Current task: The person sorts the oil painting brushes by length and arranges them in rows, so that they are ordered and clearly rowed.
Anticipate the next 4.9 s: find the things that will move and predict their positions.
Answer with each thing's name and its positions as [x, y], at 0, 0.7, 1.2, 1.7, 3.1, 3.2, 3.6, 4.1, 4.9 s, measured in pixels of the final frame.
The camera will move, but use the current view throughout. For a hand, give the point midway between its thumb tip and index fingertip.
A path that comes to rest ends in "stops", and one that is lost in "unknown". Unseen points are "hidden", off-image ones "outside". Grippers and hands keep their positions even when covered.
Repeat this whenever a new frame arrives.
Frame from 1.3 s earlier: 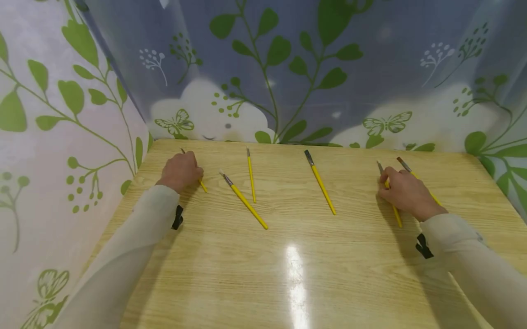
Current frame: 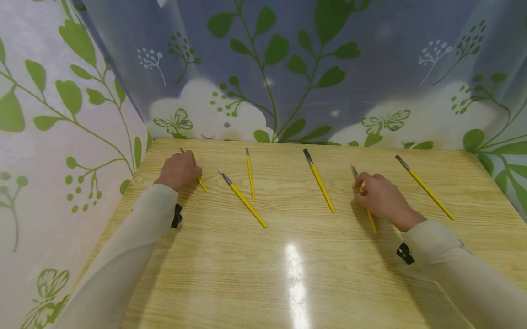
right hand: [351, 189] [349, 191] [348, 191] [361, 182] [413, 174] [415, 173] [419, 176] [409, 180] [405, 181]

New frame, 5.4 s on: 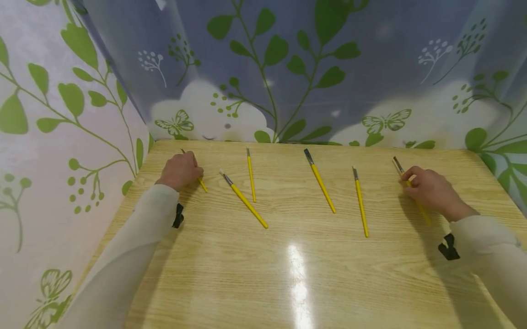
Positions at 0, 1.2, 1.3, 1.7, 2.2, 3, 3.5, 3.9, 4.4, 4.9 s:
yellow medium brush with brown tip: [412, 190] [382, 202] [382, 202] [377, 204] [372, 203] stops
thin yellow brush with dark tip: [194, 171] [194, 171] [194, 171] [194, 171] [194, 171] [194, 170] [193, 171] [193, 167] [222, 163] [249, 166]
left hand: [201, 170] [201, 170] [201, 170] [201, 170] [201, 170] [201, 172] [198, 172] [200, 170] [228, 162] [253, 164]
right hand: [398, 183] [370, 191] [369, 191] [364, 193] stops

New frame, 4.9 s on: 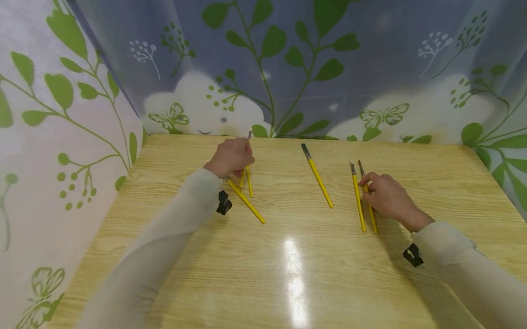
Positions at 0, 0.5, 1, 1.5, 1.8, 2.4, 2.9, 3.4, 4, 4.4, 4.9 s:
thin yellow brush with dark tip: [245, 162] [264, 169] [276, 175] [287, 182] [290, 186] stops
left hand: [250, 159] [268, 166] [279, 172] [290, 180] [293, 183] [295, 184] [293, 177] [270, 166] [249, 157] [251, 160] [251, 162]

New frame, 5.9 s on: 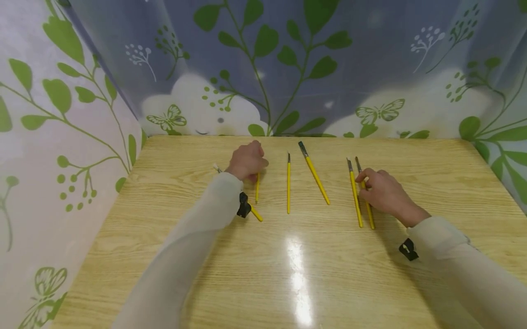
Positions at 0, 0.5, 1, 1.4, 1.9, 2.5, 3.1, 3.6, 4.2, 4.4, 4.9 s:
thin yellow brush with white tip: [259, 175] [271, 179] [277, 184] [281, 184] stops
wide yellow brush with white bristles: [238, 192] [238, 192] [238, 192] [238, 192] [238, 192] [238, 192] [238, 192] [238, 192] [238, 192] [238, 192] [223, 193]
left hand: [263, 160] [275, 165] [282, 170] [284, 171] [286, 171] [286, 170] [277, 166] [255, 163] [240, 176] [238, 180] [231, 179]

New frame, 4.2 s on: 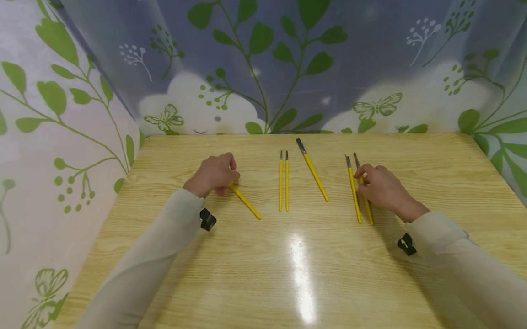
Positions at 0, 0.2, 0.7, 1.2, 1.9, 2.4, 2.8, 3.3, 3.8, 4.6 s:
wide yellow brush with white bristles: [236, 191] [236, 190] [221, 192] [199, 182] stops
left hand: [237, 174] [236, 178] [229, 178] [208, 169] stops
right hand: [353, 180] [353, 181] [352, 181] [354, 181] [351, 180] [348, 167] [331, 164] [311, 164] [304, 167] [297, 165]

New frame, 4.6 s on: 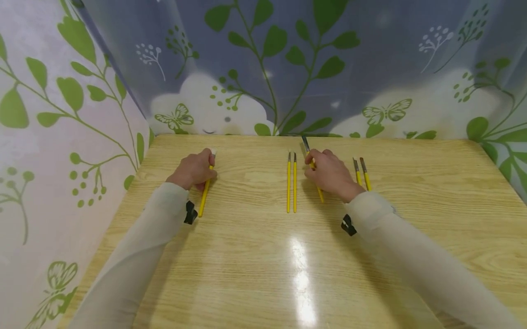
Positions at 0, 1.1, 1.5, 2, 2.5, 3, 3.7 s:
wide yellow brush with black bristles: [313, 169] [263, 180] [246, 184] [229, 183] [222, 185] [219, 184] [218, 184]
right hand: [305, 167] [258, 176] [244, 181] [227, 180] [221, 181] [220, 181] [241, 167]

